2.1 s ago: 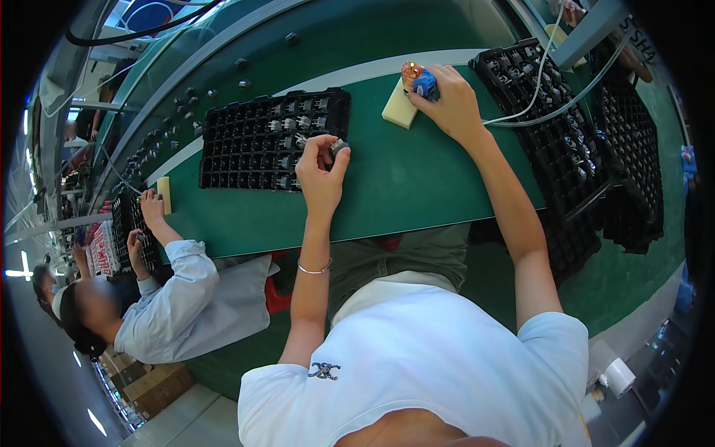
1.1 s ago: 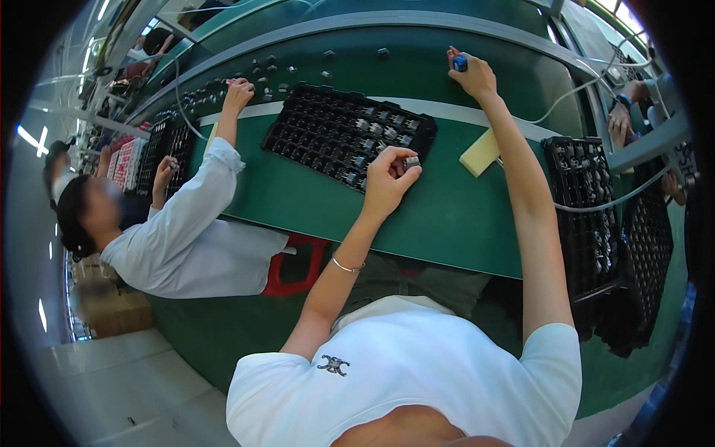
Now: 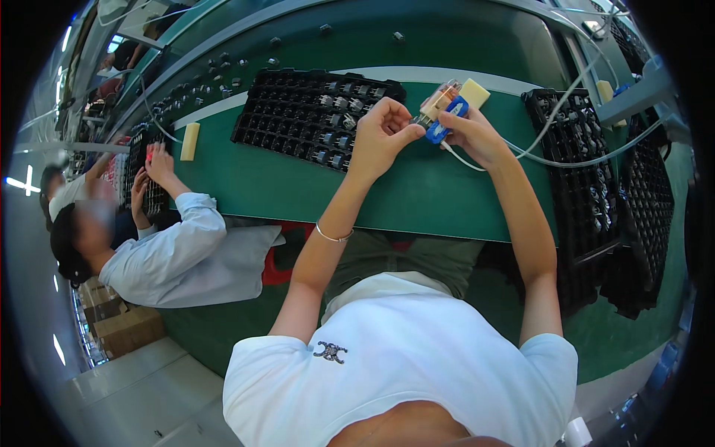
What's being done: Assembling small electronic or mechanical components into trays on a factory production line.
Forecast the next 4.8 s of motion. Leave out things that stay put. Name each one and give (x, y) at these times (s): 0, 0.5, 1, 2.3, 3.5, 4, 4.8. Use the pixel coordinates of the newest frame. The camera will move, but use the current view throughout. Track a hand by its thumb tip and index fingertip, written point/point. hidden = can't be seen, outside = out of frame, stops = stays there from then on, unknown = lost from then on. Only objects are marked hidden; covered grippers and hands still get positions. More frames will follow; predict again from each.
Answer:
blue and orange handheld tester: (444, 112) (481, 97) (474, 97) (433, 17) (444, 115) (476, 97) (476, 99)
small grey pronged component: (421, 121) hidden hidden hidden (392, 32) stops
small grey pronged component: hidden (318, 99) (333, 88) (392, 116) (421, 122) hidden hidden
left hand: (418, 128)/(410, 116) (328, 98)/(315, 100) (336, 89)/(329, 87) (393, 117)/(390, 110) (419, 127)/(408, 115) (339, 115)/(320, 118) (399, 135)/(393, 125)
right hand: (438, 114)/(430, 103) (468, 104)/(482, 83) (461, 104)/(473, 87) (422, 26)/(437, 22) (438, 110)/(432, 100) (462, 103)/(479, 86) (462, 104)/(477, 90)

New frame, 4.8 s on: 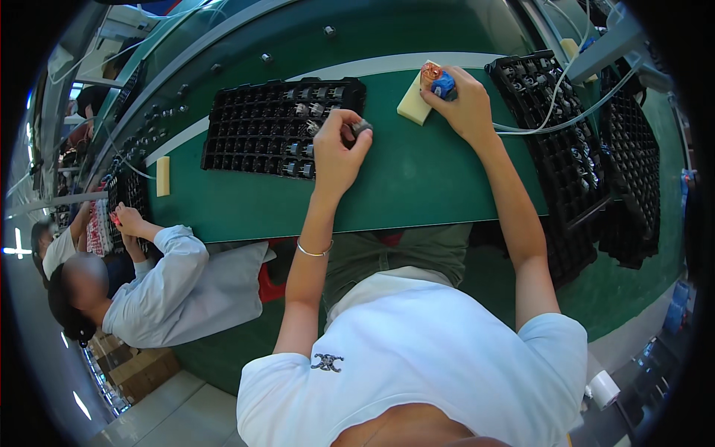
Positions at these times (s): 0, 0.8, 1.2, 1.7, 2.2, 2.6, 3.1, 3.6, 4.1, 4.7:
blue and orange handheld tester: (438, 80) (443, 78) (432, 100) (438, 72) (456, 67) (458, 72) (434, 88) (423, 95) (453, 75) (438, 78)
small grey pronged component: (361, 130) (361, 123) hidden hidden hidden (446, 78) (425, 101) (415, 108) hidden hidden
left hand: (365, 132)/(357, 123) (360, 126)/(365, 119) (419, 128)/(410, 125) (547, 129)/(547, 112) (543, 94)/(542, 73) (439, 83)/(438, 70) (420, 111)/(402, 97) (417, 114)/(397, 98) (297, 153)/(273, 154) (292, 164)/(278, 168)
right hand: (425, 88)/(438, 71) (427, 92)/(436, 76) (423, 112)/(420, 98) (442, 80)/(449, 59) (442, 76)/(456, 58) (456, 69)/(446, 66) (434, 83)/(425, 84) (429, 90)/(413, 95) (439, 81)/(451, 68) (429, 87)/(443, 74)

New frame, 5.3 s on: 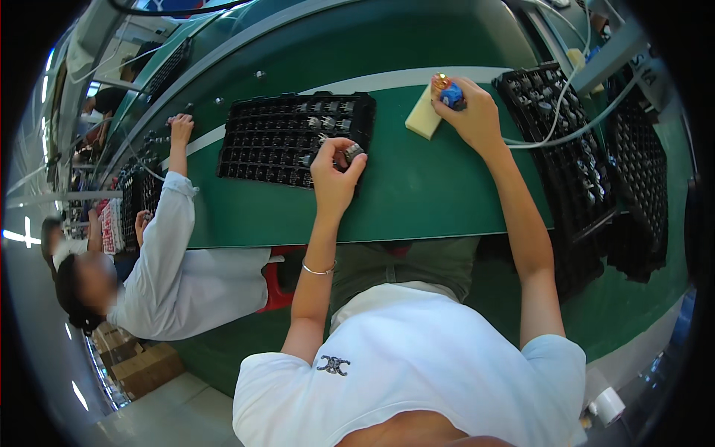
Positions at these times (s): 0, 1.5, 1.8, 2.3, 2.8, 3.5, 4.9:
blue and orange handheld tester: (448, 92) (416, 118) (412, 123) (460, 89) (445, 93) (445, 93) (384, 30)
small grey pronged component: (353, 153) (383, 138) (379, 141) hidden hidden hidden hidden
small grey pronged component: hidden hidden hidden hidden (300, 154) (347, 151) (331, 146)
left hand: (361, 155)/(353, 146) (397, 145)/(386, 134) (396, 146)/(383, 137) (316, 150)/(296, 155) (307, 155)/(296, 159) (352, 154)/(345, 145) (345, 149)/(338, 138)
right hand: (434, 99)/(446, 82) (408, 121)/(401, 109) (406, 123)/(399, 116) (448, 90)/(455, 72) (433, 105)/(445, 83) (433, 104)/(444, 85) (369, 41)/(384, 34)

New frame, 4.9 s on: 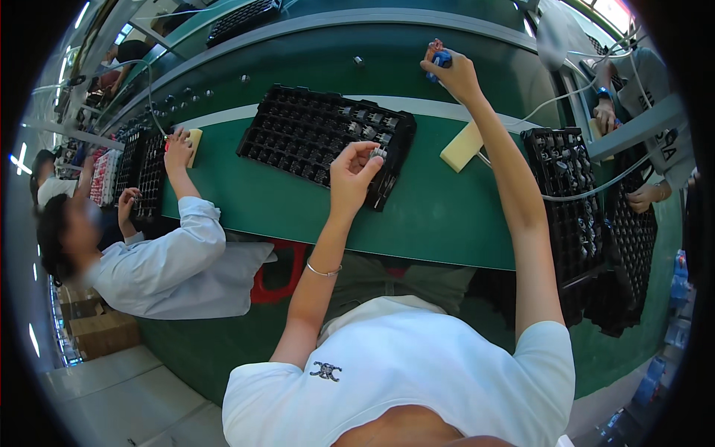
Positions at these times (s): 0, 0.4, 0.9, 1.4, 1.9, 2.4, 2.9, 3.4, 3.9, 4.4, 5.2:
blue and orange handheld tester: (439, 58) (445, 140) (478, 136) (484, 132) (483, 133) (483, 122) (436, 54) (456, 123) (450, 149) (497, 131) (484, 133)
small grey pronged component: (379, 154) (436, 152) hidden hidden hidden hidden hidden (442, 74) stops
small grey pronged component: hidden hidden hidden (354, 158) (396, 158) (397, 159) (391, 154) (416, 147) (437, 160) hidden hidden
left hand: (382, 160)/(377, 148) (424, 158)/(416, 147) (390, 164)/(373, 157) (355, 159)/(339, 162) (398, 164)/(388, 151) (395, 165)/(389, 152) (392, 163)/(387, 147) (414, 156)/(405, 143) (433, 172)/(425, 157) (356, 121)/(332, 121) (394, 140)/(392, 134)
right hand: (424, 64)/(437, 62) (439, 132)/(430, 129) (477, 131)/(466, 124) (470, 139)/(486, 127) (470, 139)/(484, 126) (468, 125)/(483, 112) (426, 62)/(439, 59) (449, 113)/(441, 117) (447, 143)/(435, 143) (484, 132)/(495, 123) (471, 139)/(484, 126)

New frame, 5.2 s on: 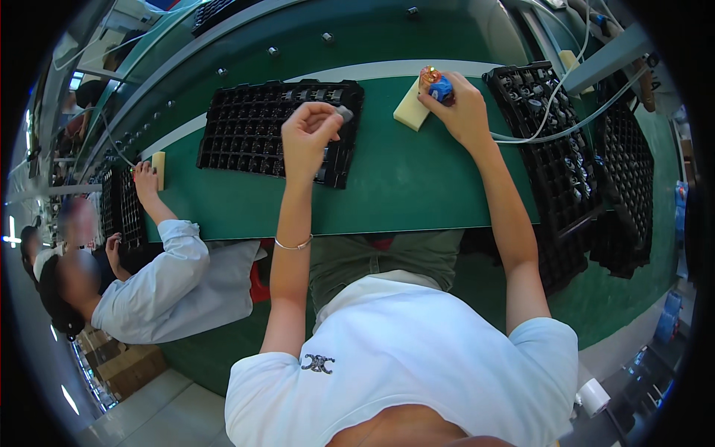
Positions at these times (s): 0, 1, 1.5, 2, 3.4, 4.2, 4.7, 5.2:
blue and orange handheld tester: (437, 85) (380, 14) (400, 68) (410, 106) (410, 110) (437, 85) stops
small grey pronged component: (344, 114) (343, 126) (346, 119) (382, 117) (389, 120) hidden hidden hidden
small grey pronged component: hidden hidden hidden (301, 172) (301, 172) (303, 168) (342, 133) (340, 132)
left hand: (338, 115)/(335, 110) (350, 123)/(350, 116) (352, 118)/(349, 112) (380, 119)/(377, 114) (391, 120)/(384, 120) (305, 166)/(292, 170) (347, 138)/(337, 128) (345, 138)/(336, 126)
right hand: (423, 94)/(436, 77) (369, 25)/(383, 19) (385, 75)/(384, 68) (398, 105)/(393, 98) (403, 106)/(394, 103) (423, 93)/(437, 75) stops

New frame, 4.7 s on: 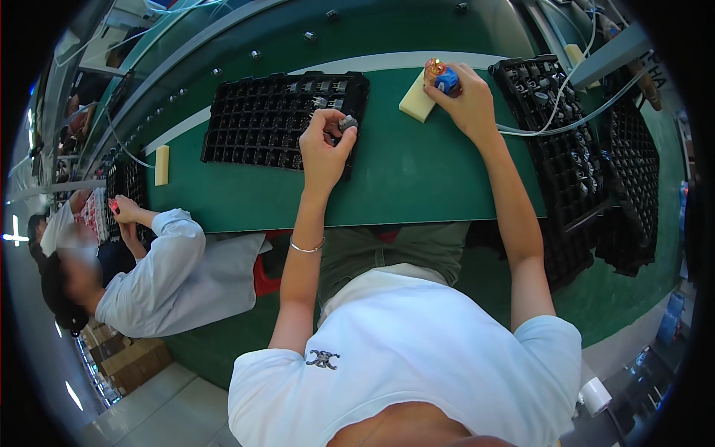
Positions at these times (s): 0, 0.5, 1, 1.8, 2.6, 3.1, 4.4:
blue and orange handheld tester: (441, 77) (444, 75) (388, 8) (386, 8) (423, 96) (428, 98) (461, 68)
small grey pronged component: (347, 123) (345, 122) (334, 122) (328, 111) (393, 112) (395, 107) hidden
left hand: (352, 129)/(342, 118) (350, 128)/(341, 117) (337, 123)/(339, 115) (337, 114)/(328, 106) (402, 118)/(391, 112) (401, 113)/(390, 109) (331, 152)/(309, 154)
right hand: (429, 85)/(442, 69) (429, 84)/(441, 67) (375, 17)/(388, 9) (378, 16)/(388, 10) (416, 92)/(409, 82) (421, 92)/(410, 86) (443, 68)/(447, 59)

